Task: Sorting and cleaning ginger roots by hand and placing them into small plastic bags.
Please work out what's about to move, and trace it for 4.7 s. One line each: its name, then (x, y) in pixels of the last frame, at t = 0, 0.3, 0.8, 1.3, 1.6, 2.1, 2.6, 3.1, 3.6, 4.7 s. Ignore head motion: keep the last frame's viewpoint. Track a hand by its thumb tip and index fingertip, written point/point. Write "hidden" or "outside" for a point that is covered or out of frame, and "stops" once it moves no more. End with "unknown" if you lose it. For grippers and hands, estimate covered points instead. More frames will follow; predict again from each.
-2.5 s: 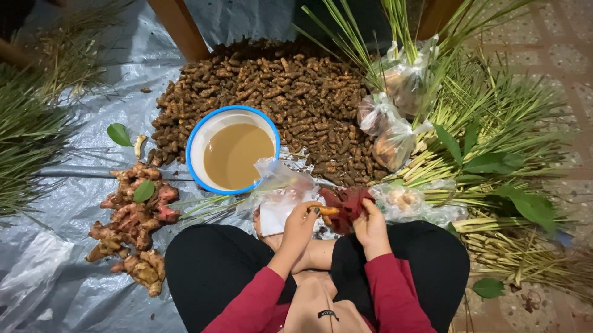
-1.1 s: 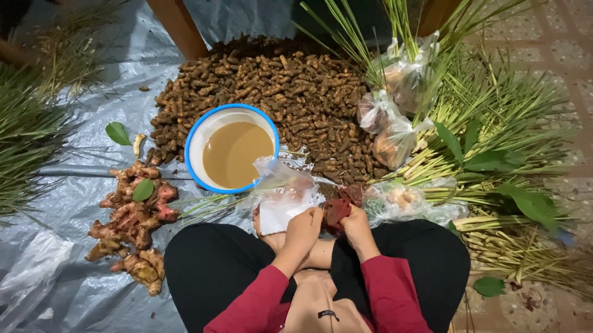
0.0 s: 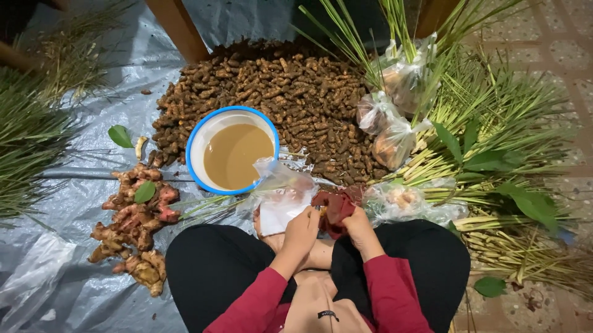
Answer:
small orange ginger root: (323, 212) (325, 212) (328, 212) (322, 205) (325, 205) (322, 206) (326, 208) (326, 204) (323, 197) (332, 171)
dark red cloth: (336, 209) (337, 211) (343, 210) (339, 209) (341, 208) (344, 209) (342, 207) (353, 206) (354, 207) (346, 203)
left hand: (315, 210)/(317, 225) (317, 208)/(317, 217) (319, 210)/(321, 216) (315, 210)/(319, 214) (315, 212)/(316, 216) (309, 209)/(318, 216) (317, 213)/(319, 214) (316, 209)/(320, 205) (315, 203)/(321, 203) (320, 177)/(327, 181)
right hand: (332, 215)/(334, 207) (330, 221)/(327, 210) (337, 205)/(336, 197) (330, 212)/(330, 208) (349, 211)/(342, 208) (347, 210)/(341, 196) (349, 208)/(344, 209) (361, 195)/(358, 189) (362, 196)/(356, 193) (367, 197)/(354, 199)

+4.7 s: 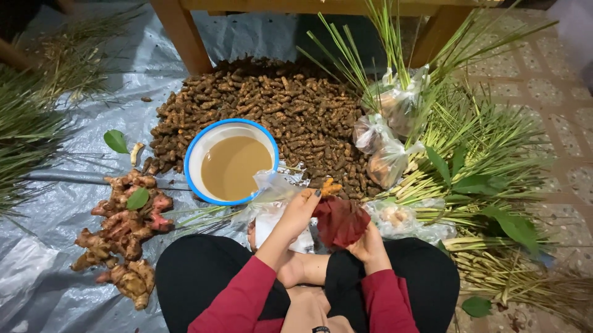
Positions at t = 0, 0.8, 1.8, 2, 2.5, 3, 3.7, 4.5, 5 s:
small orange ginger root: (329, 189) (322, 177) (314, 180) (310, 182) (307, 187) (321, 201) (330, 219) (332, 220) (332, 226)
left hand: (317, 193)/(324, 198) (310, 185)/(314, 191) (304, 188)/(308, 191) (298, 191)/(303, 196) (298, 194)/(301, 201) (316, 208)/(315, 204) (326, 227)/(326, 218) (324, 222)/(324, 214) (327, 225)/(327, 219)
right hand: (360, 215)/(347, 217) (365, 222)/(371, 202) (369, 214)/(355, 202) (368, 219)/(356, 209) (364, 220)/(357, 211) (352, 220)/(350, 211) (342, 223)/(340, 217) (347, 224)/(345, 213) (354, 221)/(353, 212)

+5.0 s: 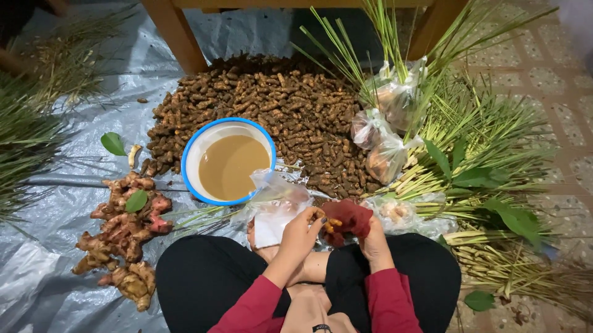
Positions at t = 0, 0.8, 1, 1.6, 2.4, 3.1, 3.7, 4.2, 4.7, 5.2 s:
left hand: (324, 222)/(324, 216) (327, 224)/(326, 220) (324, 225)/(325, 220) (320, 217)/(326, 210) (317, 210)/(318, 216) (327, 234)/(323, 213) (329, 231)/(323, 211) (328, 231)/(322, 215) (320, 224)/(322, 223) (317, 220)/(320, 214)
right hand: (351, 217)/(351, 208) (334, 227)/(334, 220) (334, 225)/(332, 218) (347, 212)/(347, 210) (338, 222)/(336, 216) (332, 229)/(332, 221) (332, 225)/(332, 221) (331, 223)/(333, 228) (336, 217)/(335, 215) (328, 222)/(332, 217)

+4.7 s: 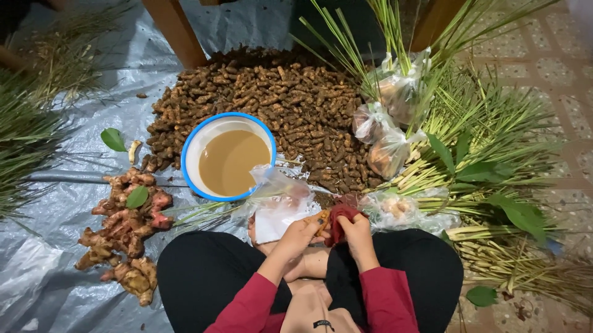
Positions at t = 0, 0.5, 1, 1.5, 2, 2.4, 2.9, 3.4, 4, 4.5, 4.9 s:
left hand: (321, 223)/(323, 221) (318, 219)/(321, 212) (318, 221)/(319, 216) (313, 216)/(316, 230) (318, 227)/(322, 213) (322, 231)/(325, 208) (322, 229)/(316, 210) (326, 228)/(319, 213) (327, 230)/(327, 220) (324, 223)/(325, 217) (323, 224)/(320, 214)
right hand: (337, 215)/(336, 213) (329, 220)/(333, 216) (322, 228)/(327, 226) (322, 226)/(323, 217) (327, 225)/(328, 214) (357, 213)/(356, 207) (347, 218)/(348, 208) (343, 217)/(343, 212) (338, 217)/(339, 214) stops

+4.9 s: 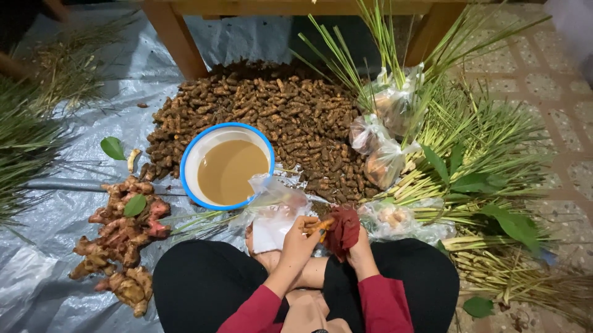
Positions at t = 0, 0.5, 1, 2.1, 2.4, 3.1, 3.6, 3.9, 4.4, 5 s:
right hand: (338, 224)/(335, 221) (332, 228)/(329, 221) (338, 220)/(330, 216) (328, 226)/(329, 222) (335, 216)/(333, 222) (343, 221)/(342, 220) (329, 227)/(330, 222) (341, 219)/(339, 216) (353, 215)/(347, 214) (334, 225)/(332, 222)

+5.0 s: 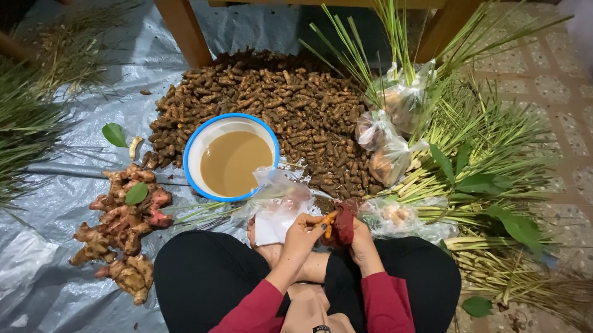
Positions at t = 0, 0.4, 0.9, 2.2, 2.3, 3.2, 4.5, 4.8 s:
left hand: (327, 226)/(321, 222) (326, 231)/(323, 227) (323, 231)/(323, 226) (325, 228)/(325, 225) (324, 230)/(326, 226) (329, 238)/(332, 232) (335, 228)/(324, 224) (326, 226)/(324, 221)

